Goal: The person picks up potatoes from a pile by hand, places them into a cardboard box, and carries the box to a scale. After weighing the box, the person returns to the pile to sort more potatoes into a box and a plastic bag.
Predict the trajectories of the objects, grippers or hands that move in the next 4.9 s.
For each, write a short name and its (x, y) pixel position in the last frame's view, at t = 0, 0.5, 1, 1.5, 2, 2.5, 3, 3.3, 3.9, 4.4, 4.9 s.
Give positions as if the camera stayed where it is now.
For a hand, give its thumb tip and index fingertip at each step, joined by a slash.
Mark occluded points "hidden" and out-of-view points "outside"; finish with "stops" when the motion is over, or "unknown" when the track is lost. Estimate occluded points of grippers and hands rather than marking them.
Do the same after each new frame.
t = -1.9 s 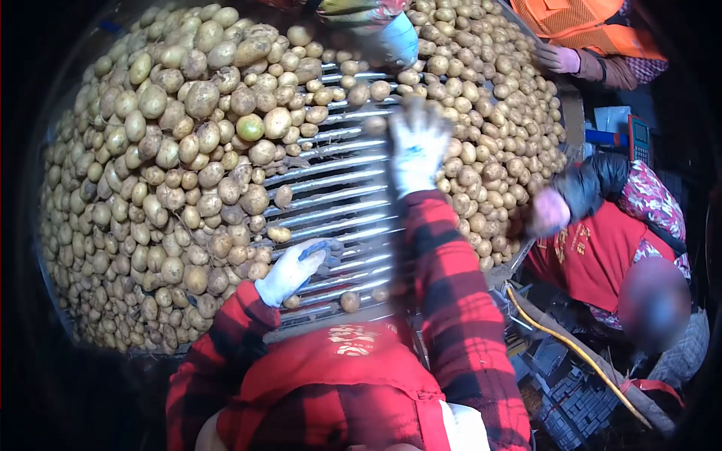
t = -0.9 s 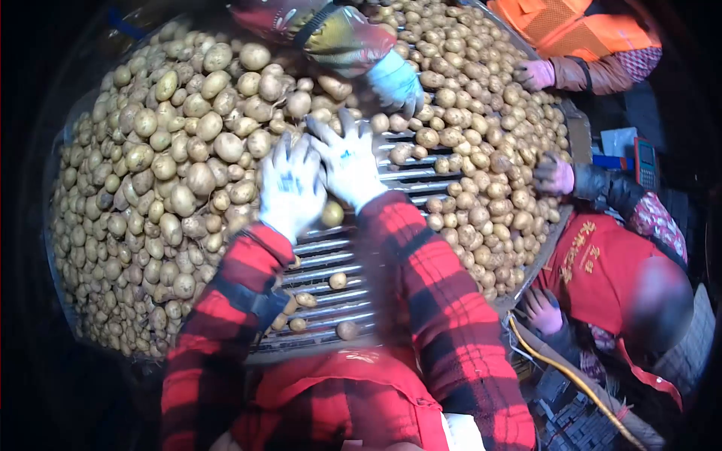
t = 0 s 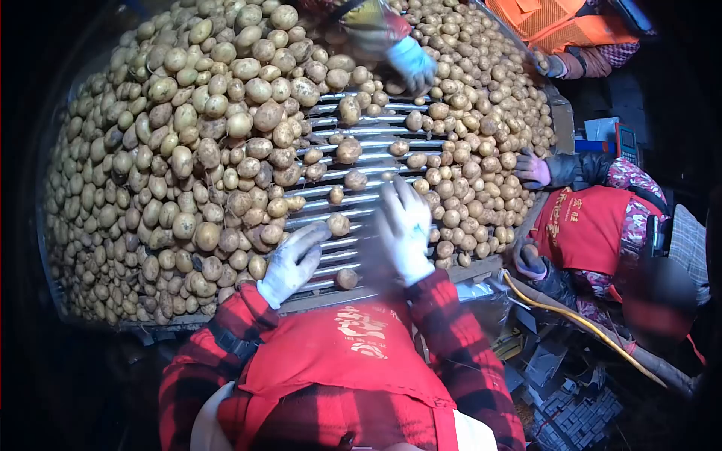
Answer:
round brown potato: (338, 225) (310, 218) (287, 225) (280, 206) (275, 203) (281, 196) (272, 233) (268, 231) (269, 245) (340, 305) (415, 393)
oblong potato: (350, 110) (353, 104) (312, 202) (316, 194) (313, 193) (314, 196) (308, 229) (303, 228) (307, 238) (366, 307) (414, 387)
small round potato: hidden (334, 76) (309, 68) (285, 176) (282, 172) (289, 167) (279, 205) (275, 202) (278, 214) (360, 286) (430, 383)
large oval potato: hidden hidden hidden hidden (345, 98) (319, 158) (310, 190) (306, 187) (309, 196) (389, 285) (441, 381)
oval yellow potato: hidden hidden hidden hidden hidden hidden (369, 111) (413, 62) (373, 185) (421, 322) (420, 364)
left hand: (318, 253)/(327, 233) (315, 200)/(329, 198) (292, 190)/(317, 180) (270, 159)/(316, 150) (280, 151)/(324, 165) (285, 156)/(315, 156) (275, 194)/(295, 187) (269, 190)/(291, 186) (278, 185)/(326, 186) (374, 271)/(405, 283) (444, 370)/(451, 380)
right hand: (375, 212)/(379, 185) (334, 135)/(331, 115) (306, 102)/(291, 79) (325, 149)/(322, 129) (335, 101)/(338, 88) (376, 68)/(384, 48) (381, 94)/(369, 94) (417, 67)/(421, 56) (407, 165)/(374, 157) (440, 328)/(434, 303) (432, 369)/(428, 350)

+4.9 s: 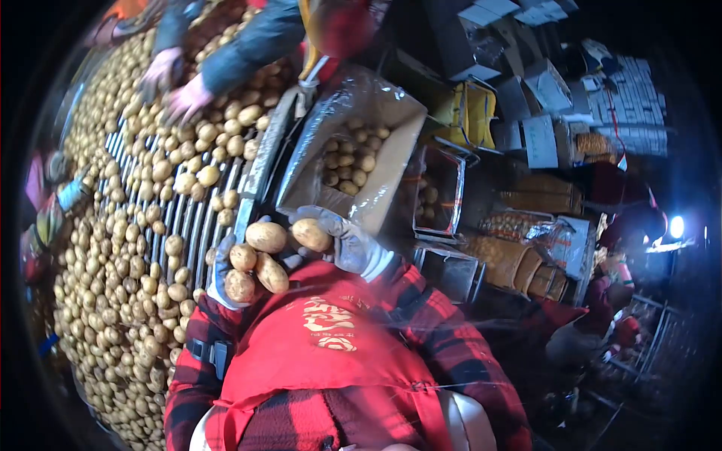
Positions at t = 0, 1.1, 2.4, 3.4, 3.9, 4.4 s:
oval yellow potato: (311, 235) (391, 166) hidden hidden hidden hidden
pair of yellow potatoes: hidden hidden hidden hidden (403, 199) (429, 203)
left hand: (247, 227)/(284, 219) (366, 245)/(370, 227) (375, 236)/(371, 220) (373, 235)/(366, 222) (373, 235)/(368, 219) (404, 211)/(394, 191)
right hand: (325, 222)/(303, 214) (391, 209)/(390, 189) (436, 168)/(436, 160) (404, 200)/(409, 187) (406, 196)/(408, 182) (458, 189)/(446, 172)

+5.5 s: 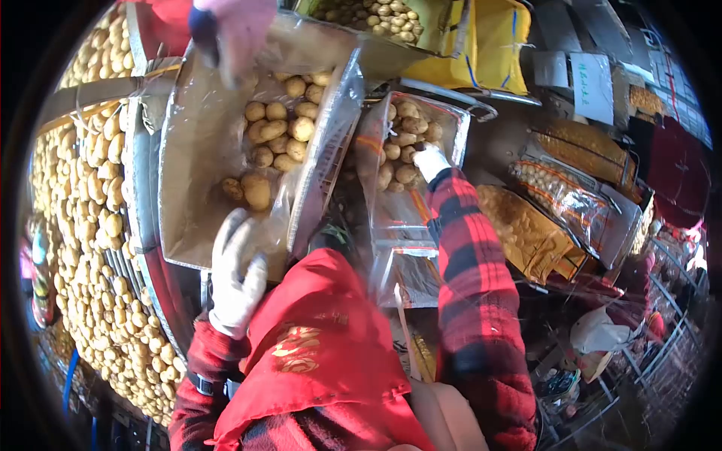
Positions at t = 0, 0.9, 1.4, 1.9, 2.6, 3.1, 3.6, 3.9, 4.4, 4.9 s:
handful of three potatoes: hidden hidden (392, 168) (399, 154) (254, 287) (205, 262) hidden hidden hidden hidden
left hand: (252, 255)/(248, 223) (263, 250)/(272, 227) (270, 251)/(274, 225) (265, 254)/(272, 228) (199, 278)/(233, 221) (171, 254)/(188, 230) (261, 289)/(263, 256) (280, 287)/(283, 253) (257, 291)/(259, 268) (179, 281)/(157, 264)
right hand: (412, 158)/(416, 147) (384, 150)/(383, 146) (382, 144)/(380, 144) (400, 143)/(396, 139) (263, 321)/(246, 246) (226, 299)/(231, 229) (272, 311)/(269, 281) (309, 310)/(307, 283) (286, 291)/(277, 272) (401, 148)/(410, 131)

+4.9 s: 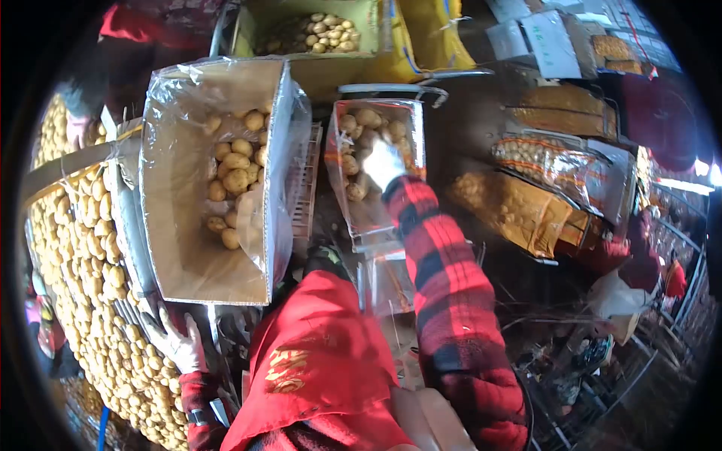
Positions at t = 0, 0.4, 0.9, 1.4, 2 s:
pair of large potatoes: hidden hidden (399, 184) (216, 199) (233, 174)
right hand: (364, 154)/(370, 134) (348, 126)/(352, 116) (449, 179)/(387, 157) (210, 256)/(191, 212) (364, 141)/(370, 116)

